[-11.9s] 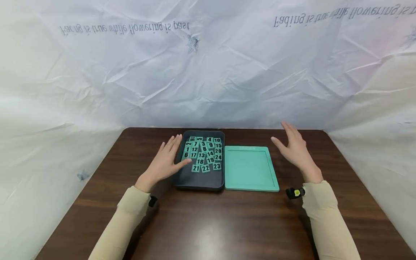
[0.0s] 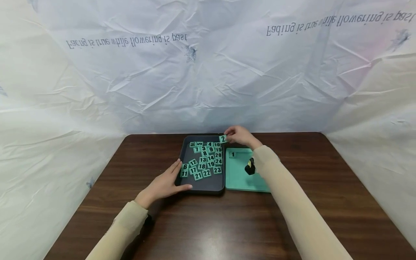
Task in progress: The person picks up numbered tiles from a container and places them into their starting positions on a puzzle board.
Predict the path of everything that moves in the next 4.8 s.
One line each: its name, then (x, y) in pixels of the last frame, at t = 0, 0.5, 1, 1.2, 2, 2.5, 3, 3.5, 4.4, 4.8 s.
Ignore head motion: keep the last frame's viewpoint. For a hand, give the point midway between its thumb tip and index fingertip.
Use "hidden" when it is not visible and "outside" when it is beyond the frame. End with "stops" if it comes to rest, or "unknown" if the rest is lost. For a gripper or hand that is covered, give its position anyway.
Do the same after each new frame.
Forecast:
mint green number 2 tile: (223, 139) (239, 145) (241, 154) stops
right hand: (226, 137) (244, 144) (245, 152) (244, 153) (244, 152) (239, 144) (224, 139) (209, 141) (203, 147) (201, 150)

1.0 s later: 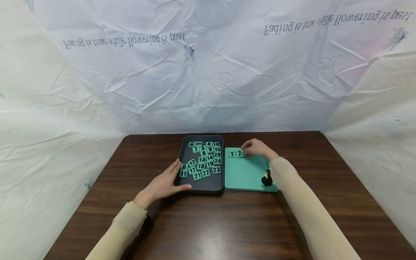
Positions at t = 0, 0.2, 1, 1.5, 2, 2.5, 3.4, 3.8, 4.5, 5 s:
right hand: (244, 151) (243, 152) (243, 151) (238, 143) (223, 139) (208, 141) (202, 147) (199, 150) (198, 151) (199, 144)

